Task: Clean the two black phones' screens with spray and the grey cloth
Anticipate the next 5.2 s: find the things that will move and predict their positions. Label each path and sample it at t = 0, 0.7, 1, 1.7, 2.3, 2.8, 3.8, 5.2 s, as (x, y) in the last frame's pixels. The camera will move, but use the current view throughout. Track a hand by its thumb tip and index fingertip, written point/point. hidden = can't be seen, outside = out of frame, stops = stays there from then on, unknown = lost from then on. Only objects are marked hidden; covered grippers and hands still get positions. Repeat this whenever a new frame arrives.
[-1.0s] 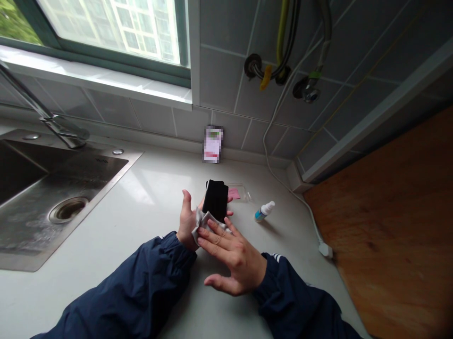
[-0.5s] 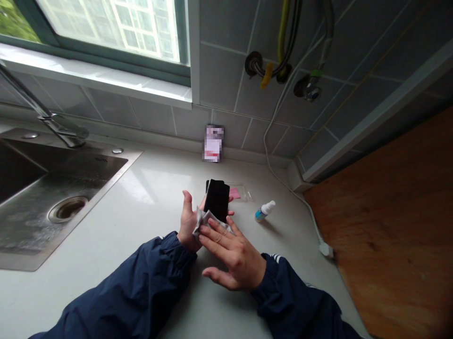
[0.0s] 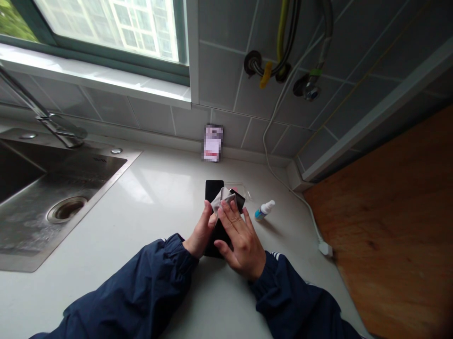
black phone: (225, 222) (223, 217) (213, 208) (221, 217) (223, 224) (225, 225) (226, 230) (213, 208)
grey cloth: (223, 201) (226, 195) (212, 209) (213, 208) (234, 194) (227, 203) (240, 189) (209, 216)
left hand: (208, 200)/(237, 202) (211, 201)/(228, 190) (201, 190)/(224, 190) (206, 193)/(234, 199) (214, 197)/(234, 193) (215, 198)/(239, 203) (219, 201)/(238, 198) (193, 188)/(220, 185)
right hand: (217, 242)/(220, 210) (217, 244)/(222, 207) (208, 261)/(208, 220) (207, 263)/(208, 219) (220, 236)/(229, 202) (217, 245)/(220, 210) (229, 225)/(241, 196) (206, 265)/(203, 230)

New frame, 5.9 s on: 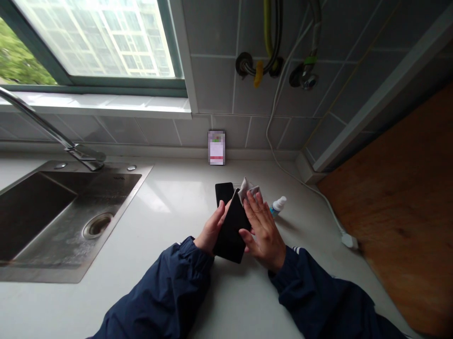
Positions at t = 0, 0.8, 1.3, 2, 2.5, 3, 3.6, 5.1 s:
black phone: (234, 227) (237, 235) (233, 221) (219, 210) (217, 209) (226, 214) (221, 212) (222, 209)
grey cloth: (248, 191) (244, 196) (227, 210) (218, 225) (224, 222) (222, 220) (225, 225) (229, 208)
left hand: (225, 199)/(243, 193) (234, 208)/(250, 200) (214, 196)/(238, 198) (194, 194)/(223, 188) (192, 196)/(222, 189) (201, 198)/(233, 197) (196, 197)/(226, 192) (200, 198)/(225, 190)
right hand: (239, 231)/(245, 201) (237, 234)/(242, 203) (226, 258)/(221, 222) (223, 270)/(215, 239) (229, 256)/(220, 235) (219, 273)/(215, 232) (232, 248)/(222, 237) (216, 262)/(223, 222)

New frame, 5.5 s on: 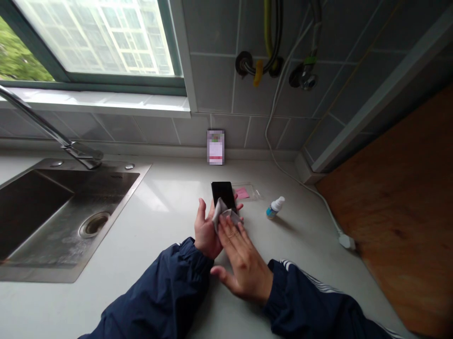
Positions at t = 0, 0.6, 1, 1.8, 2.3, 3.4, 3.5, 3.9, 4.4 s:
black phone: (225, 210) (231, 214) (237, 225) (227, 213) (238, 232) (232, 222) (230, 219) stops
grey cloth: (224, 215) (236, 201) (247, 195) (222, 223) (242, 196) (242, 197) (238, 198) (230, 214) (229, 216)
left hand: (203, 198)/(229, 192) (215, 200)/(236, 194) (231, 206)/(248, 202) (207, 194)/(231, 191) (226, 202)/(248, 198) (223, 198)/(241, 198) (221, 197)/(239, 197) stops
right hand: (213, 267)/(222, 222) (222, 249)/(232, 212) (233, 236)/(244, 204) (221, 270)/(213, 235) (236, 232)/(240, 204) (242, 226)/(237, 204) (240, 227)/(233, 208) (242, 243)/(229, 228) (241, 252)/(226, 227)

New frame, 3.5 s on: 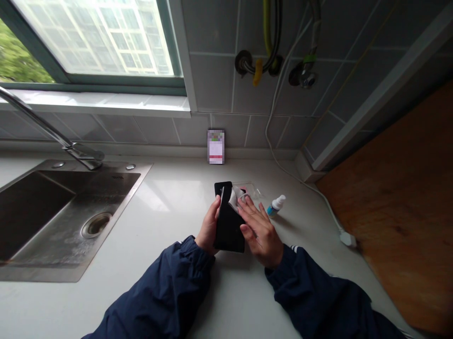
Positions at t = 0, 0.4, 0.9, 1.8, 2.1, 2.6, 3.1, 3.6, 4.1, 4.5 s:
black phone: (231, 218) (229, 216) (230, 216) (234, 226) (229, 216) (227, 213) (233, 222) (230, 217) (227, 213) (240, 225)
grey cloth: (239, 198) (231, 213) (230, 215) (244, 197) (232, 208) (228, 222) (245, 194) (236, 203) (229, 212) (247, 193)
right hand: (241, 226)/(234, 208) (243, 242)/(230, 227) (243, 251)/(228, 226) (251, 227)/(242, 202) (246, 238)/(231, 217) (248, 250)/(230, 233) (247, 226)/(243, 200) (245, 229)/(235, 211) (241, 238)/(229, 220) (245, 223)/(245, 197)

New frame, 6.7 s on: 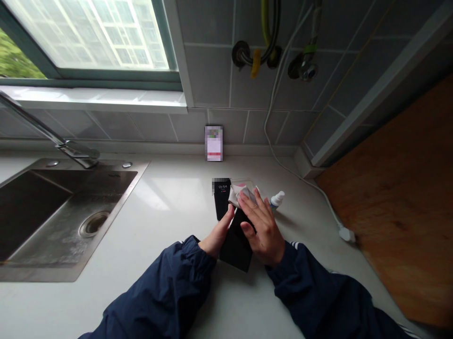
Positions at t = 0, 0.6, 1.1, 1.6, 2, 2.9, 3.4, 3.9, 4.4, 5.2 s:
black phone: (239, 236) (239, 237) (236, 228) (231, 219) (225, 211) (229, 215) (235, 229) (235, 226) (231, 216) (217, 205)
grey cloth: (241, 194) (242, 193) (232, 203) (226, 213) (218, 223) (222, 226) (238, 197) (247, 191) (241, 191) (225, 212)
left hand: (233, 202)/(250, 198) (233, 203)/(252, 203) (218, 198)/(247, 203) (208, 196)/(242, 206) (198, 194)/(234, 196) (206, 195)/(242, 200) (225, 198)/(248, 198) (233, 206)/(243, 197) (222, 197)/(239, 195) (204, 193)/(228, 193)
right hand: (241, 226)/(238, 198) (243, 222)/(240, 196) (233, 237)/(227, 208) (225, 258)/(218, 222) (221, 276)/(213, 235) (229, 260)/(219, 234) (238, 231)/(237, 203) (240, 226)/(247, 196) (240, 229)/(241, 199) (230, 241)/(225, 221)

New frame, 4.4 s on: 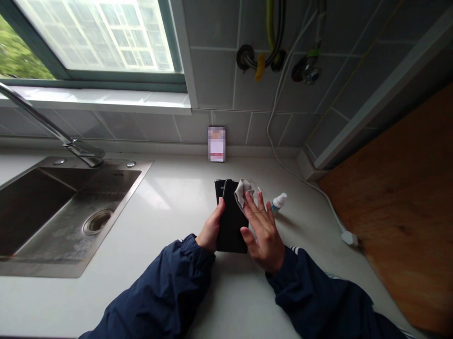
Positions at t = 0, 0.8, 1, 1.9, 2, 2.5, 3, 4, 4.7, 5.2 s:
black phone: (234, 217) (219, 206) (221, 206) (240, 231) (240, 232) (236, 220) (223, 208) (223, 206) (243, 196) (246, 196)
grey cloth: (243, 192) (227, 212) (226, 213) (240, 196) (242, 195) (232, 211) (224, 218) (230, 261) stops
left hand: (225, 197)/(242, 196) (207, 193)/(231, 194) (202, 192)/(233, 193) (230, 204)/(256, 203) (232, 205)/(256, 201) (221, 197)/(248, 208) (203, 189)/(236, 194) (206, 189)/(231, 187) (220, 194)/(208, 180) (227, 202)/(212, 185)
right hand: (242, 229)/(244, 199) (233, 241)/(227, 221) (231, 247)/(225, 226) (241, 230)/(239, 203) (244, 228)/(241, 201) (229, 249)/(223, 221) (231, 243)/(222, 234) (237, 229)/(235, 243) (252, 207)/(248, 220) (255, 202)/(252, 214)

